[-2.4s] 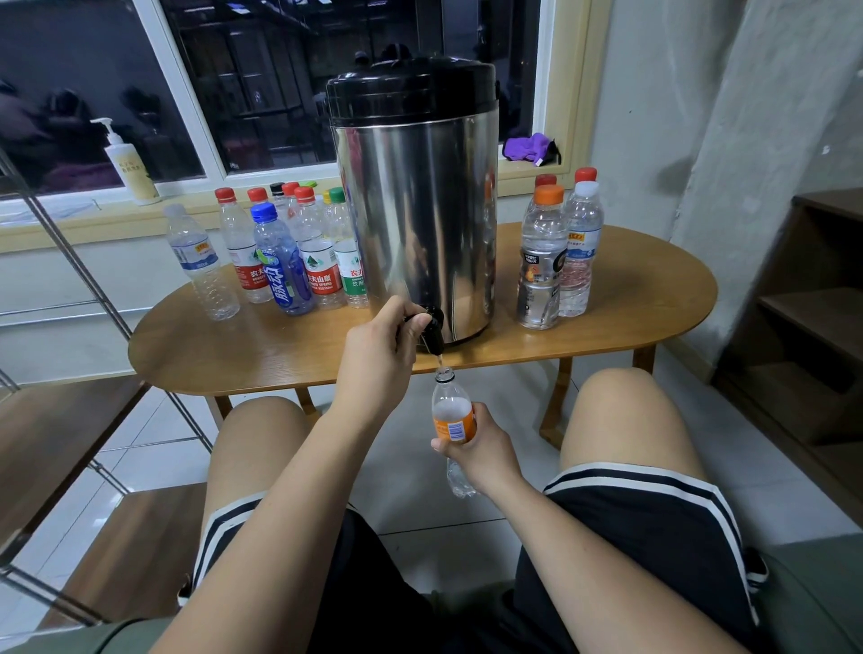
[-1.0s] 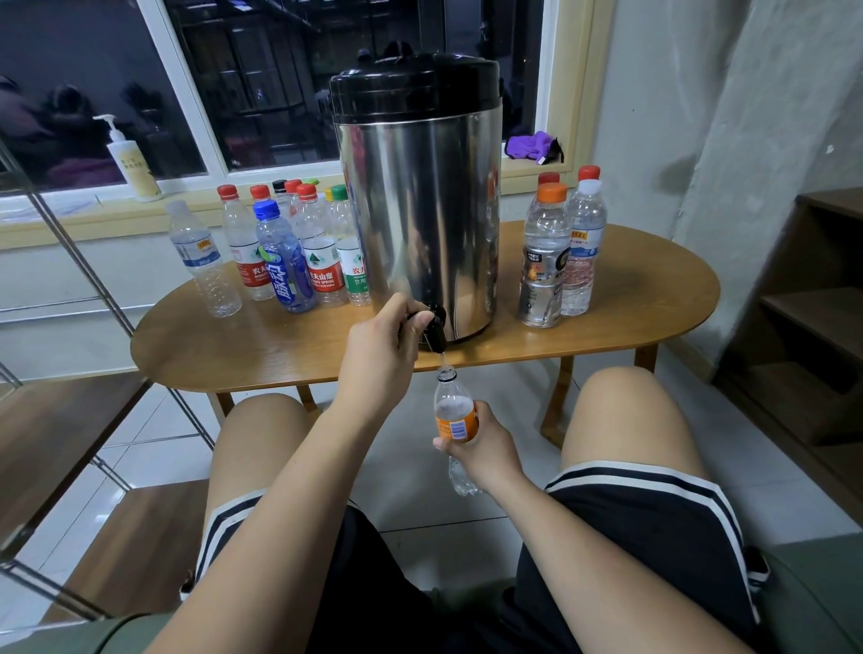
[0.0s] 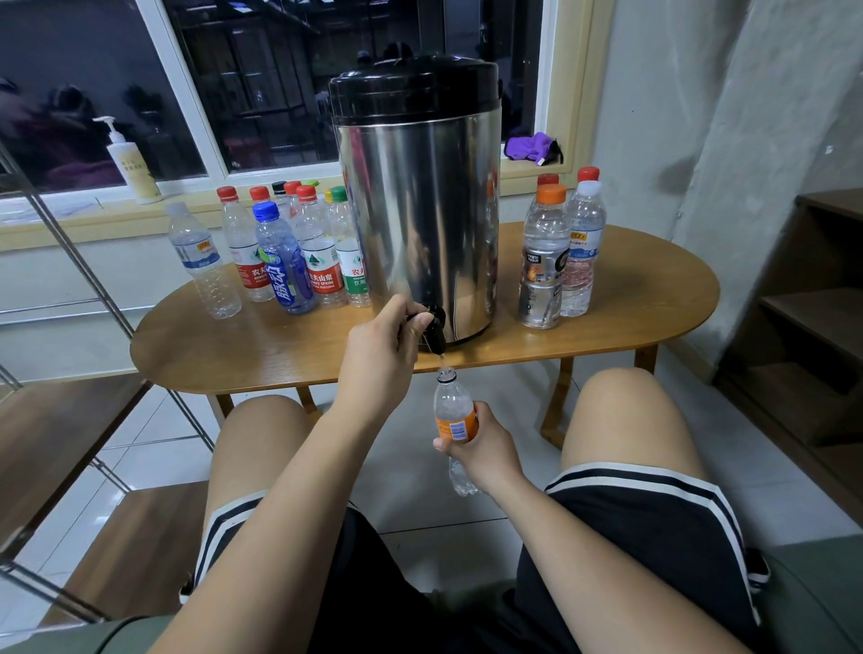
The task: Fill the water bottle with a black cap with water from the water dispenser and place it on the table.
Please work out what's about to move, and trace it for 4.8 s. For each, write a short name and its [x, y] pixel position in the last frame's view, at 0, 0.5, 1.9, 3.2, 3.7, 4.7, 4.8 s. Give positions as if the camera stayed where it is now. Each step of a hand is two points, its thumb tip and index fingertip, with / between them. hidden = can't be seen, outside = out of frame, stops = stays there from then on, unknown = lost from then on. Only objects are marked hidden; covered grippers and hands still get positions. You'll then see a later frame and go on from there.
clear bottle with orange label: [458, 430] [458, 430] [456, 427] [437, 471] [434, 477] [439, 465] [439, 466]
black dispenser tap lever: [421, 318] [421, 318] [426, 295] [422, 302] stops
left hand: [424, 315]/[419, 326] [424, 314]/[418, 326] [423, 281]/[418, 300] [425, 412]/[406, 394] [433, 431]/[415, 423] [426, 420]/[413, 401] [420, 417]/[411, 408]
right hand: [435, 438]/[460, 413] [436, 437]/[461, 412] [434, 433]/[456, 409] [414, 485]/[445, 457] [414, 497]/[437, 457] [421, 484]/[444, 447] [420, 485]/[442, 448]

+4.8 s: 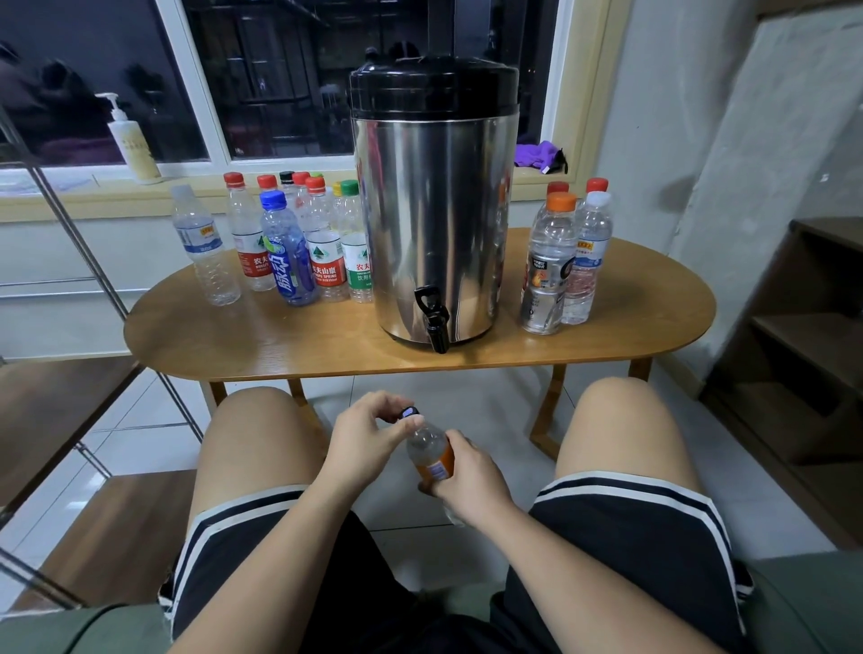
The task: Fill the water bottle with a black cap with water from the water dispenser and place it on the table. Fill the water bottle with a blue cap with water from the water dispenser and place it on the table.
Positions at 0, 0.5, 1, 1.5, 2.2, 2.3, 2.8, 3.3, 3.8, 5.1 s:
clear bottle with orange label: [436, 465] [437, 464] [433, 465] [435, 458] [579, 313] [612, 287] [632, 252] stops
black bottle cap: [409, 414] [415, 409] [399, 415] [403, 408] [589, 229] [627, 200] [653, 183] stops
left hand: [419, 416]/[410, 406] [415, 419]/[411, 399] [421, 412]/[391, 425] [414, 411]/[410, 398] [410, 387]/[416, 391] [411, 388]/[418, 390] [412, 389]/[419, 392] [407, 379]/[413, 385] [347, 308]/[340, 309] [234, 242]/[186, 230]
right hand: [414, 483]/[438, 448] [414, 480]/[439, 450] [412, 483]/[432, 441] [416, 473]/[437, 437] [553, 328]/[581, 308] [585, 297]/[613, 282] [610, 256]/[641, 244] [598, 286]/[636, 272] [482, 399]/[492, 394] [445, 413]/[456, 409]

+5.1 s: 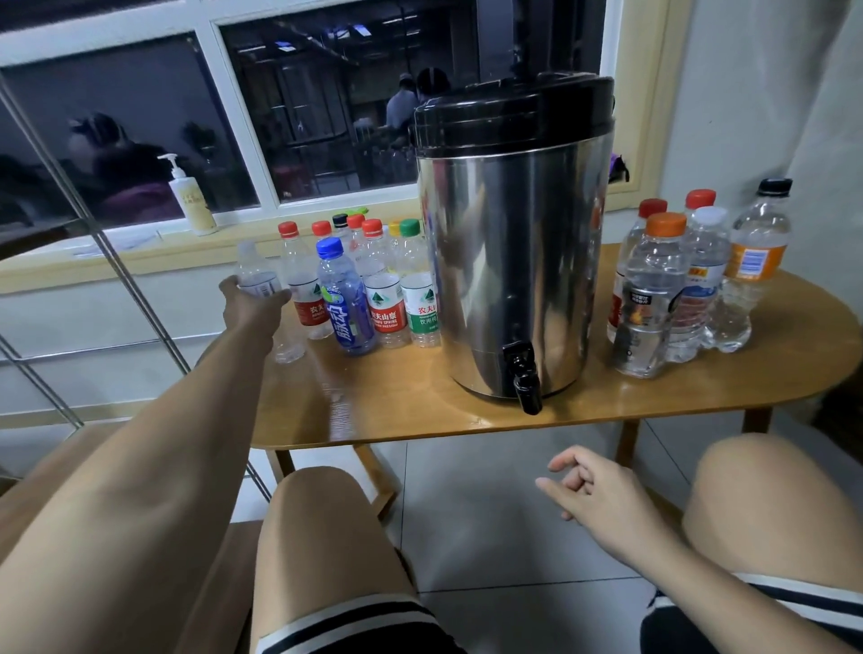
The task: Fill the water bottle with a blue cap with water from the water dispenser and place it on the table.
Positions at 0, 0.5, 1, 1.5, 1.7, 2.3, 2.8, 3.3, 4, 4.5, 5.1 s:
clear bottle with blue and white label: [268, 302] [282, 326] [462, 476] [554, 542] [555, 543] [563, 544] [571, 528] [574, 505] [572, 499] [568, 501] [564, 502]
pale blue bottle cap: [247, 249] [242, 265] [411, 430] [515, 467] [518, 495] [505, 517] [503, 497] hidden hidden hidden hidden
left hand: [291, 293]/[244, 286] [306, 315]/[265, 307] [476, 456]/[436, 431] [542, 495]/[501, 448] [489, 464]/[489, 438] [493, 477]/[477, 493] [483, 463]/[487, 455] [465, 344]/[490, 343] [525, 359]/[511, 371] [525, 374]/[510, 383] [526, 374]/[513, 384]
right hand: [538, 481]/[550, 475] [523, 482]/[534, 476] [520, 523]/[527, 462] [526, 559]/[530, 509] [534, 566]/[530, 507] [548, 569]/[537, 497] [547, 549]/[548, 486] [542, 520]/[558, 475] [539, 511]/[557, 462] [535, 517]/[554, 469] [533, 520]/[552, 470]

